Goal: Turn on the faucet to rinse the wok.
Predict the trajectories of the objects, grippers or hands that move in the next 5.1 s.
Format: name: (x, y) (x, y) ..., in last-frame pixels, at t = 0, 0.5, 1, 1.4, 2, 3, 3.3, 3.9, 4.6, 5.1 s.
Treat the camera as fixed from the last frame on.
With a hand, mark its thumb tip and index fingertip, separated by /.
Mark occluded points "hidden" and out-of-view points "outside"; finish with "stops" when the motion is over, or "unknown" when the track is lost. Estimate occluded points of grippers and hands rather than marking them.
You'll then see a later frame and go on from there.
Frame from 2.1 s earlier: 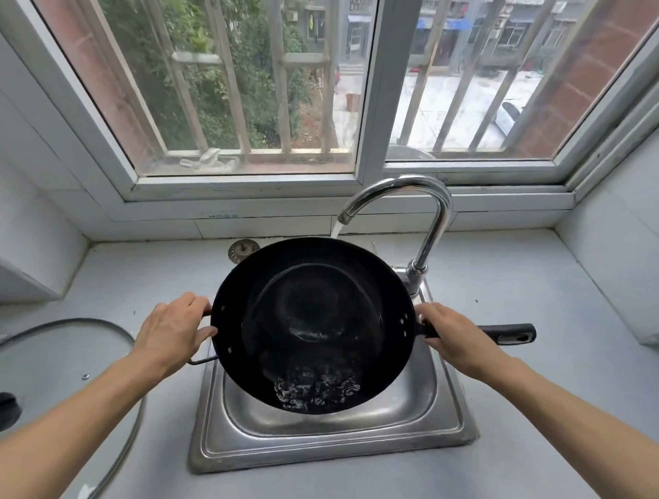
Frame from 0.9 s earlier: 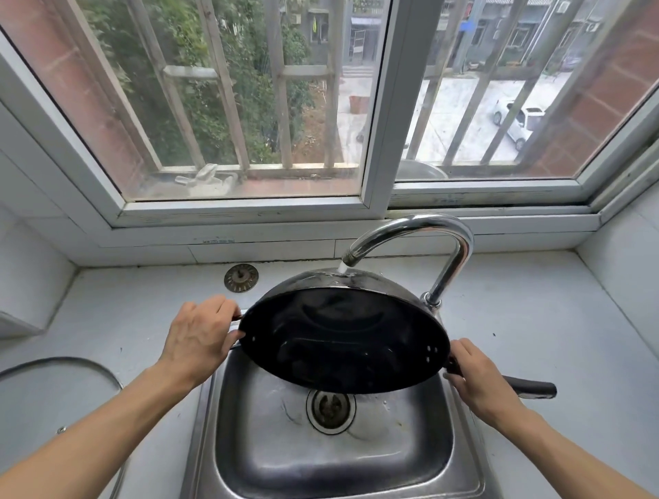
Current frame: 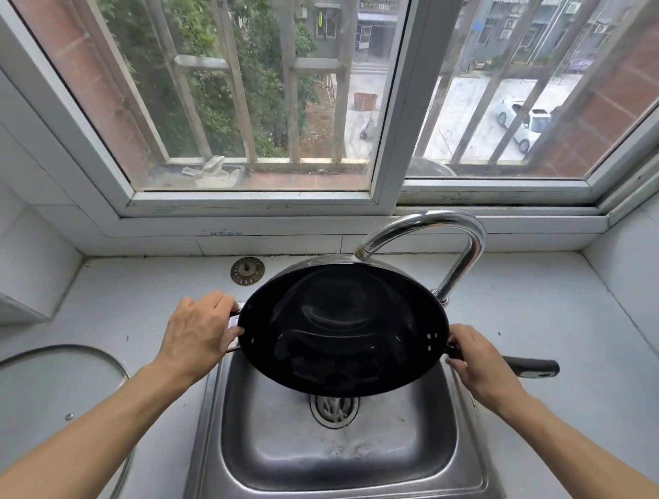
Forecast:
black wok with long handle: (343, 327) (312, 331) (293, 329) (313, 333) (371, 340) (336, 373) (330, 398) (323, 411) (327, 410) (328, 408)
left hand: (235, 336)/(229, 320) (206, 367)/(195, 354) (194, 376)/(181, 364) (205, 360)/(196, 347) (260, 339)/(257, 322) (228, 346)/(228, 328) (224, 361)/(220, 351) (225, 371)/(223, 358) (238, 407)/(231, 344) (191, 435)/(230, 354)
right hand: (449, 366)/(443, 344) (428, 340)/(422, 319) (423, 324)/(415, 306) (434, 349)/(431, 331) (484, 390)/(488, 374) (460, 374)/(449, 347) (456, 391)/(441, 362) (444, 399)/(425, 370) (446, 401)/(427, 366) (439, 406)/(425, 368)

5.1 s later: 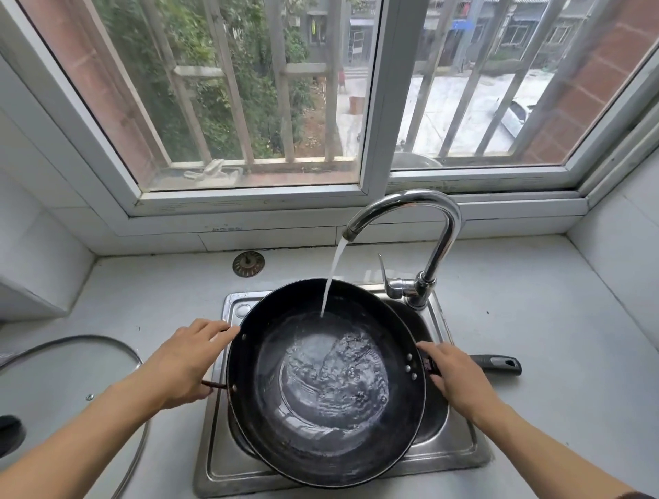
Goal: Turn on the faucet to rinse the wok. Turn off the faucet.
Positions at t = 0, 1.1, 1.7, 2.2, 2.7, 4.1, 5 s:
black wok with long handle: (326, 382) (329, 388) (329, 385) (331, 388) (329, 390) (344, 410) (333, 414)
left hand: (201, 407)/(234, 335) (191, 419)/(228, 353) (210, 425)/(221, 359) (213, 423)/(226, 362) (199, 430)/(230, 377) (179, 414)/(215, 400) (156, 425)/(195, 407)
right hand: (430, 378)/(417, 344) (393, 323)/(387, 291) (369, 290)/(379, 264) (381, 295)/(387, 276) (446, 386)/(414, 347) (469, 368)/(450, 361) (460, 375)/(443, 367)

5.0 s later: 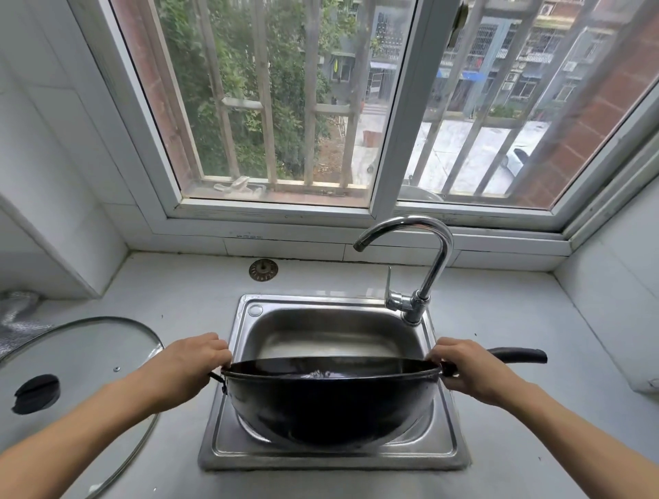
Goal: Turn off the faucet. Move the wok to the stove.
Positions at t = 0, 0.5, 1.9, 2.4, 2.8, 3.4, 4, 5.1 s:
black wok with long handle: (332, 399) (341, 394) outside hidden hidden hidden hidden hidden
left hand: (180, 392)/(216, 379) (183, 398)/(232, 369) outside/(297, 455) outside unknown
right hand: (445, 379)/(430, 370) (453, 373)/(440, 356) outside unknown

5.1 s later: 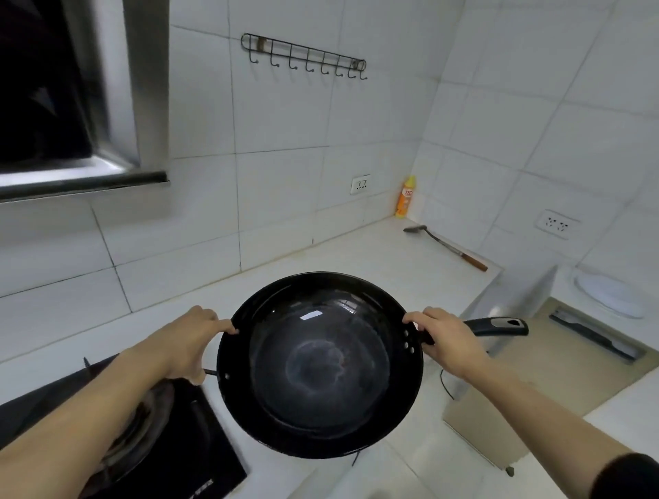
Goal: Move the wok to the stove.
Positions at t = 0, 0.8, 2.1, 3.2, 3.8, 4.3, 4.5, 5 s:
black wok with long handle: (320, 364) (302, 322) (271, 326) (274, 311) (278, 308) (268, 324) (269, 324) (263, 329)
left hand: (198, 375)/(238, 331) (222, 365)/(226, 324) (194, 369)/(197, 330) (270, 360)/(260, 354) (257, 367)/(254, 355) (230, 390)/(230, 374) (235, 387)/(230, 373) (245, 400)/(234, 391)
right hand: (426, 346)/(404, 323) (357, 294)/(339, 280) (323, 296)/(306, 287) (340, 326)/(341, 319) (328, 368)/(331, 360) (310, 389)/(316, 385) (317, 352)/(308, 339) (309, 360)/(315, 351)

